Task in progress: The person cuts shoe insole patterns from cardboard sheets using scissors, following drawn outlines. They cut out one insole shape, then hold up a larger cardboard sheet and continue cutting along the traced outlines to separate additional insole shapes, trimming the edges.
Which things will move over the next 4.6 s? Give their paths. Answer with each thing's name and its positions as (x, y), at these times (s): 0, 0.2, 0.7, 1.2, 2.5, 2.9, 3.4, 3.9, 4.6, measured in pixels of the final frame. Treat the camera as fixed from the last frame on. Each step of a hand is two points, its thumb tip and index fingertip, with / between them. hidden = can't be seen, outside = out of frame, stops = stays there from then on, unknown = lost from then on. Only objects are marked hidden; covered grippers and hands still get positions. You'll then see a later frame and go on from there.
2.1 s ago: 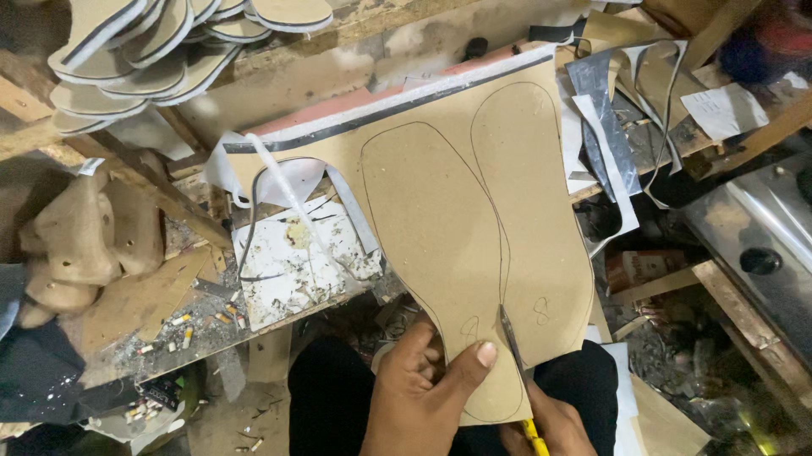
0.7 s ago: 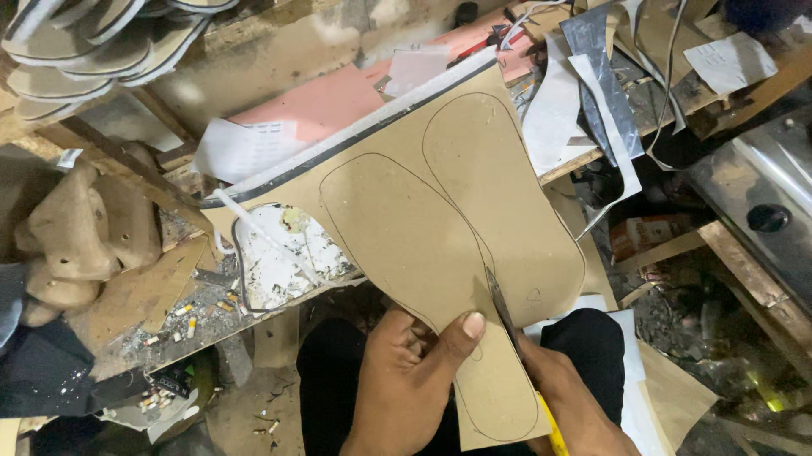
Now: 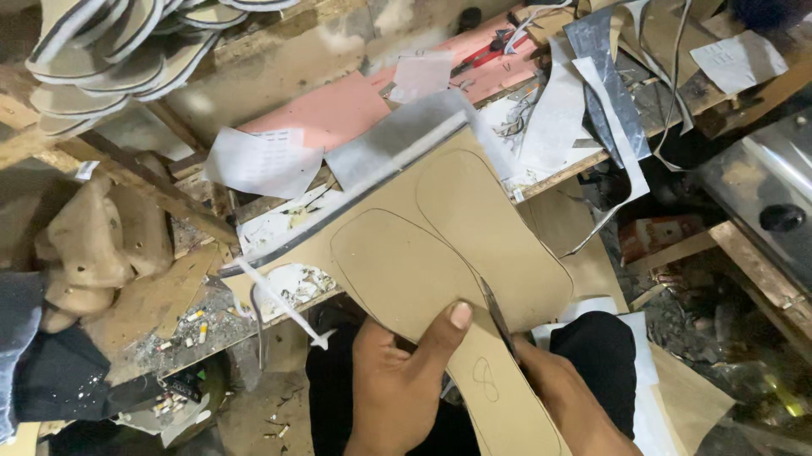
scissors with yellow and red handles: (510, 345) (502, 320) (515, 327) (522, 337) (524, 340) (529, 337) (529, 344) (538, 343) (555, 344)
tan cardboard insole marked 8: (450, 323) (456, 312) (458, 301) (467, 334) (472, 362) (474, 375) (468, 380) (455, 389) (417, 389)
tan cardboard sheet with traced outline: (492, 234) (488, 226) (500, 216) (514, 232) (542, 266) (555, 276) (557, 290) (563, 298) (565, 299)
left hand: (461, 308)/(456, 298) (460, 292)/(457, 281) (456, 263)/(452, 249) (454, 271)/(430, 235) (457, 265)/(460, 254) (467, 276)/(469, 273) (472, 284)/(473, 288) (482, 292)/(462, 313) (484, 305)/(422, 319)
right hand: (504, 379)/(487, 339) (489, 369)/(479, 344) (501, 374)/(492, 343) (505, 374)/(490, 333) (511, 372)/(515, 360) (510, 377)/(506, 356) (503, 372)/(500, 351) (515, 374)/(528, 372) (576, 381)/(571, 356)

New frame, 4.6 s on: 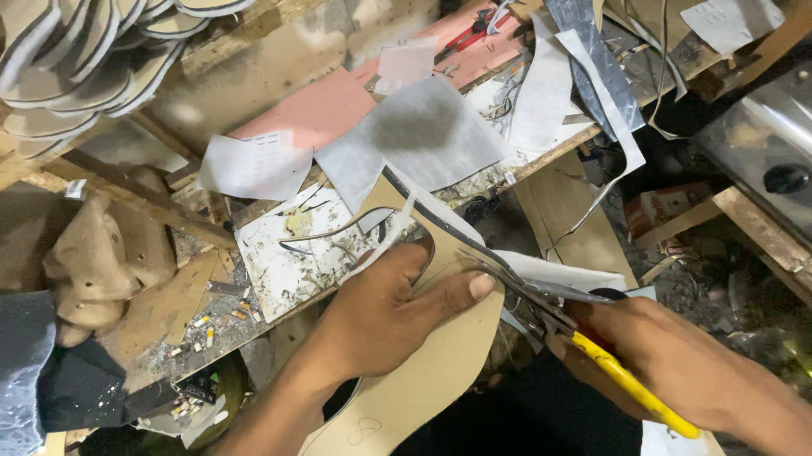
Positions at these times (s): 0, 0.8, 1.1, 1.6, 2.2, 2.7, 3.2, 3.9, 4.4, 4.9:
scissors with yellow and red handles: (558, 324) (525, 291) (541, 302) (577, 329) (586, 348) (570, 365) (551, 374) (542, 401) (552, 380) (573, 349)
tan cardboard insole marked 8: (416, 377) (327, 312) (316, 306) (312, 298) (313, 238) (340, 211) (355, 216) (401, 185) (420, 197) (436, 176)
tan cardboard sheet with traced outline: (558, 279) (547, 260) (564, 268) (609, 288) (603, 298) (509, 335) (492, 329) (503, 328) (517, 332) (605, 278)
left hand: (477, 290)/(419, 308) (449, 261)/(438, 243) (458, 266)/(458, 252) (484, 286)/(486, 262) (474, 295)/(475, 275) (445, 261)/(436, 243) (415, 246)/(394, 166) (417, 181)/(444, 137) (443, 204)/(462, 121) (493, 204)/(437, 160)
right hand: (581, 360)/(576, 335) (490, 320)/(498, 335) (502, 326)/(494, 326) (532, 347)/(519, 314) (570, 385)/(571, 360) (548, 394)/(556, 389) (537, 405)/(532, 400) (546, 418)/(532, 401) (554, 393)/(525, 382) (568, 386)/(543, 377)

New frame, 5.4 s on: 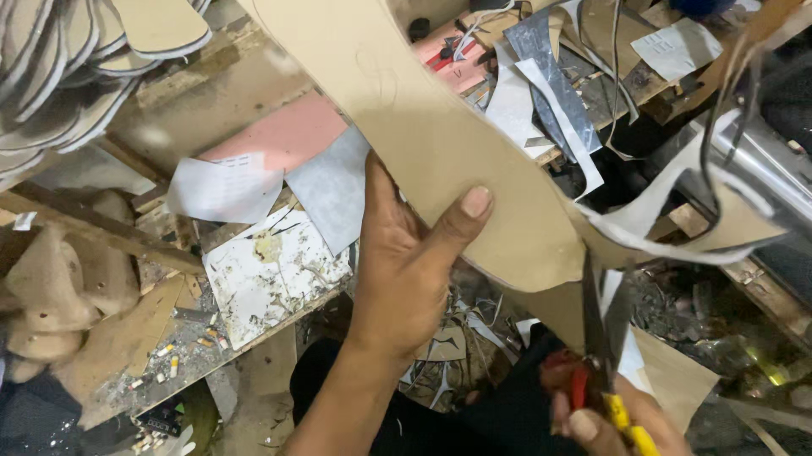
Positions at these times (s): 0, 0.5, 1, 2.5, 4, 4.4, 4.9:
scissors with yellow and red handles: (604, 376) (569, 383) (555, 375) (544, 361) (528, 334) (567, 299) (583, 257)
tan cardboard insole marked 8: (419, 127) (474, 129) (417, 181) (426, 218) (418, 260) (380, 303) (437, 363)
tan cardboard sheet with traced outline: (558, 310) (517, 314) (508, 344) (560, 326) hidden hidden hidden
left hand: (482, 196)/(436, 133) (496, 204)/(477, 152) (491, 264)/(441, 202) (488, 312)/(437, 240) (343, 245)/(431, 202) (341, 276)/(421, 242) (376, 308)/(470, 301)
right hand: (572, 409)/(565, 379) (543, 403)/(520, 400) (525, 391)/(514, 380) (521, 392)/(512, 358) (502, 382)/(506, 363) (513, 349)/(506, 337) (541, 296)/(523, 297)

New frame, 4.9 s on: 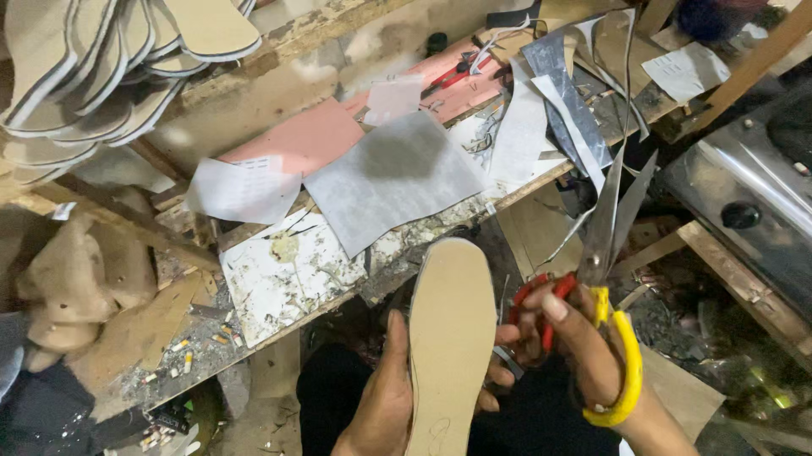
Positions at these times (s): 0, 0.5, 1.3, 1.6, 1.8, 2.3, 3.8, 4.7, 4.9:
scissors with yellow and red handles: (594, 269) (535, 370) (560, 361) (566, 363) (547, 362) (542, 379) (527, 317) (516, 265) (505, 278)
tan cardboard insole marked 8: (449, 367) (451, 359) (473, 345) (468, 355) (467, 367) (476, 385) (412, 335) (386, 309) (416, 291)
left hand: (391, 310)/(482, 307) (394, 291)/(465, 266) (430, 279)/(427, 234) (432, 297)/(432, 269) (416, 318)/(421, 295) (436, 345)/(437, 325) (431, 309)/(438, 283) (409, 269)/(412, 247) (385, 225)/(381, 203)
right hand: (552, 305)/(532, 306) (486, 410)/(484, 381) (521, 396)/(515, 369) (525, 411)/(533, 367) (542, 427)/(552, 342) (552, 424)/(568, 349) (551, 384)/(536, 301) (536, 317)/(542, 272) (504, 323)/(503, 298)

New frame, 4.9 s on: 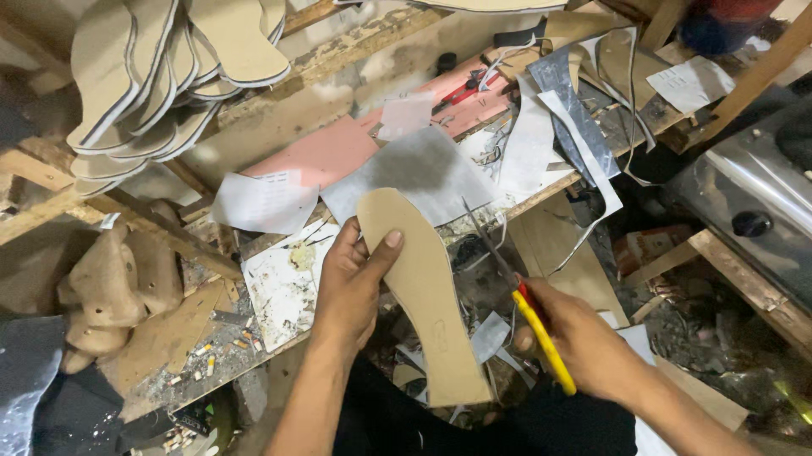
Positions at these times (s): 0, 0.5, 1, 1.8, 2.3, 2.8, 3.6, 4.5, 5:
scissors with yellow and red handles: (515, 286) (500, 311) (509, 307) (534, 273) (562, 260) (573, 262) (581, 266) (525, 364) (525, 364)
tan cardboard insole marked 8: (428, 298) (449, 301) (444, 322) (402, 222) (453, 241) (459, 261) (407, 235) (447, 268) (454, 272)
left hand: (398, 234)/(395, 213) (427, 247)/(419, 222) (436, 253)/(436, 231) (443, 289)/(434, 266) (441, 303)/(461, 286) (455, 297)/(468, 287) (409, 267)/(414, 256) (463, 302)/(464, 278) (470, 308)/(466, 275)
right hand: (515, 329)/(514, 305) (499, 345)/(493, 332) (513, 343)/(499, 339) (505, 315)/(504, 303) (501, 305)/(503, 279) (519, 312)/(512, 283) (519, 315)/(522, 296) (504, 401)/(488, 348) (516, 401)/(494, 346)

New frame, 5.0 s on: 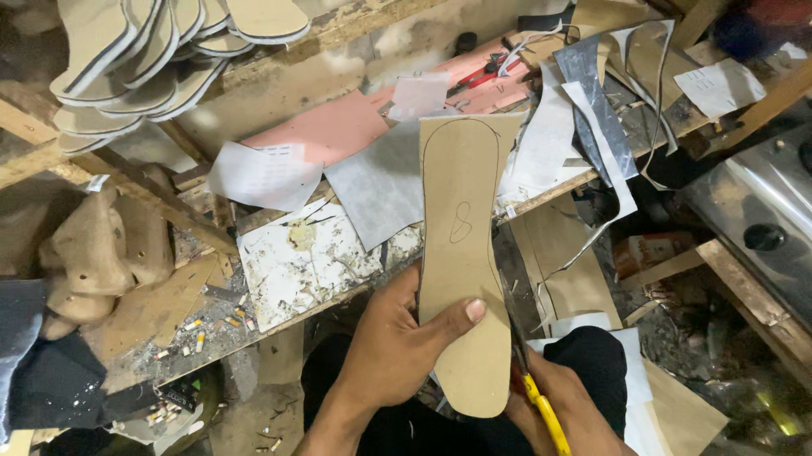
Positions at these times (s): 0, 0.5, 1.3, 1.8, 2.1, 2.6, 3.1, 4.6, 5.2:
scissors with yellow and red handles: (521, 361) (526, 361) (528, 373) (549, 411) hidden hidden hidden (514, 345) (515, 340)
tan cardboard insole marked 8: (463, 266) (460, 266) (473, 304) (485, 336) (490, 333) (493, 334) (491, 358) (486, 393) (463, 399)
left hand: (477, 304)/(474, 269) (478, 303)/(474, 271) (472, 293)/(476, 281) (479, 304)/(481, 293) (478, 304)/(478, 293) (481, 302)/(482, 293) (472, 302)/(470, 288) (475, 300)/(479, 292) (479, 310)/(487, 301)
right hand: (509, 397)/(491, 341) (513, 394)/(497, 350) (508, 400)/(491, 346) (503, 391)/(488, 347) (499, 397)/(495, 363) (511, 393)/(508, 373) (499, 383)/(485, 350) (502, 371)/(488, 327) (499, 373)/(486, 311)

